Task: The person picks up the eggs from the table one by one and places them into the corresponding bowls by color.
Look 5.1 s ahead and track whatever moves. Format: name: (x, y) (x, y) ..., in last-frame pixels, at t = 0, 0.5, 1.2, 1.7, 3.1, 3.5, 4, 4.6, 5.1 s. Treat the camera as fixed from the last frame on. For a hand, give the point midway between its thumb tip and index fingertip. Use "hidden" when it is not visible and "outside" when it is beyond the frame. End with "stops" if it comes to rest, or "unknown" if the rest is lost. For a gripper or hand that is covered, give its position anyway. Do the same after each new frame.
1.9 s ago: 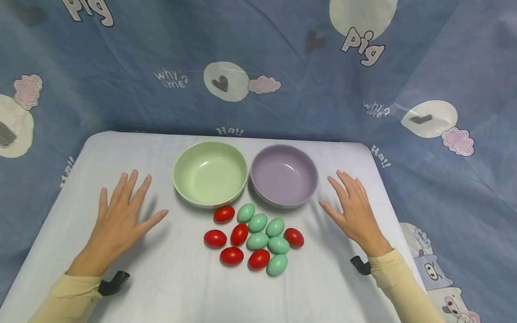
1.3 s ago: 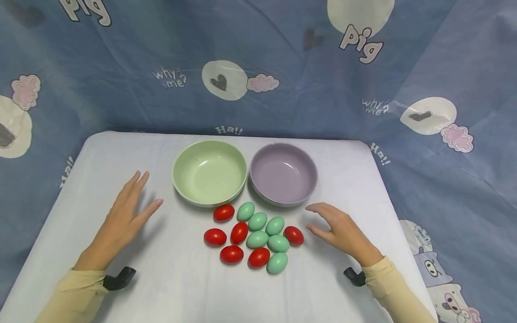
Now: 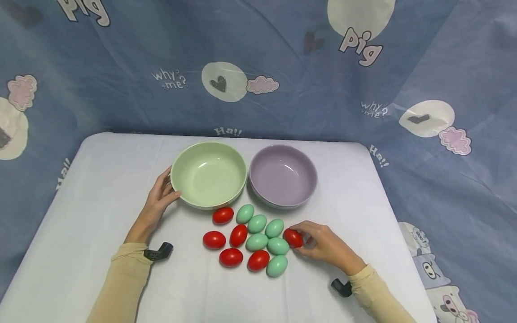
red egg: (293, 238) (294, 231) (275, 214) (251, 196) (191, 164) (187, 168) (186, 170) (189, 173) (188, 179)
right hand: (284, 240) (285, 233) (268, 216) (245, 198) (188, 166) (184, 170) (183, 173) (186, 173) (189, 171)

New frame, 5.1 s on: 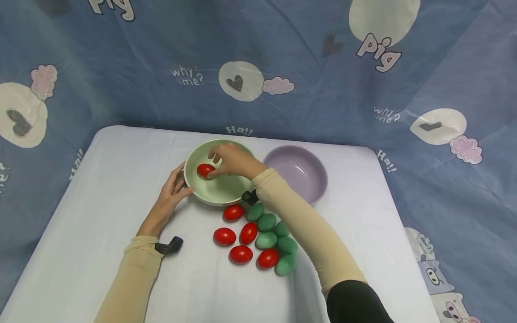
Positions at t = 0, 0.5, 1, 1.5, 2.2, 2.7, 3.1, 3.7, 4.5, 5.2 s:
red egg: (241, 254) (241, 254) (241, 254) (241, 254) (240, 258) (239, 260) (239, 249) (237, 226) (227, 192) (220, 169)
right hand: (203, 168) (212, 179) (220, 208) (226, 239) (229, 261) (227, 264) (226, 252) (224, 228) (215, 194) (209, 171)

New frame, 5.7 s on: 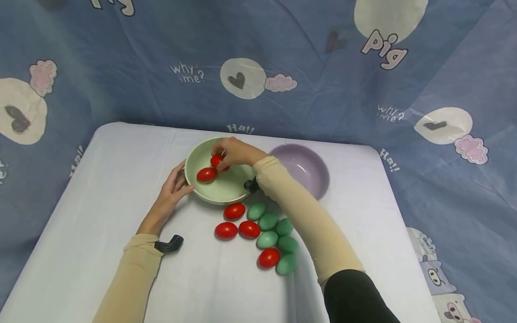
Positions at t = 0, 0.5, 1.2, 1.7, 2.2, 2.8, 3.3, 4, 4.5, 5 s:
right hand: (208, 163) (207, 165) (209, 165) (210, 170) (210, 183) (208, 203) (208, 222) (213, 237) stops

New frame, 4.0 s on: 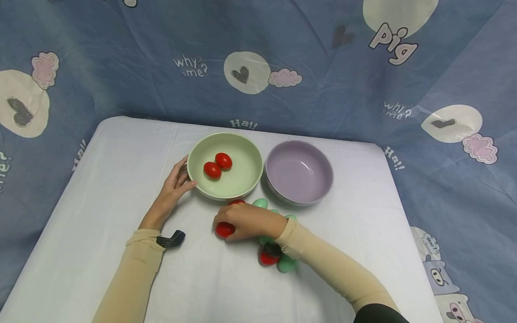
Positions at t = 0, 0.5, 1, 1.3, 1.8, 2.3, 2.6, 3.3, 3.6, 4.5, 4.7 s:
red egg: (225, 230) (225, 234) (225, 231) (226, 225) (227, 207) (223, 184) (219, 169) (212, 154) (210, 155) (208, 163) (210, 165)
right hand: (215, 233) (214, 239) (214, 235) (214, 230) (215, 210) (212, 186) (208, 170) (200, 156) (198, 157) (198, 165) (199, 164)

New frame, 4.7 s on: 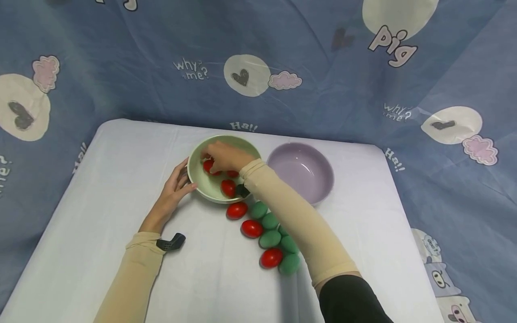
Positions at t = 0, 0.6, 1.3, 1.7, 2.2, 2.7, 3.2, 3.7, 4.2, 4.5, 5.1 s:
red egg: (252, 229) (252, 229) (252, 229) (252, 229) (252, 229) (252, 229) (248, 234) (248, 236) (247, 228) (248, 217) (244, 197)
right hand: (199, 166) (199, 164) (206, 176) (216, 192) (230, 214) (236, 226) (235, 237) (234, 239) (233, 231) (235, 219) (231, 199)

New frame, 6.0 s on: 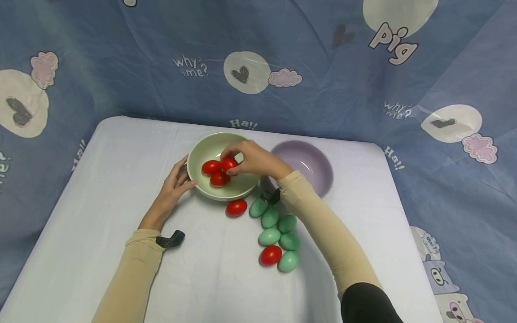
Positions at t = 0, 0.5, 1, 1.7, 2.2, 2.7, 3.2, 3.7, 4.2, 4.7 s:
red egg: (230, 165) (219, 154) (213, 154) (215, 159) stops
right hand: (217, 166) (206, 154) (201, 156) (204, 160) (206, 161) (218, 171) (233, 195) (248, 231) (259, 257) (264, 267)

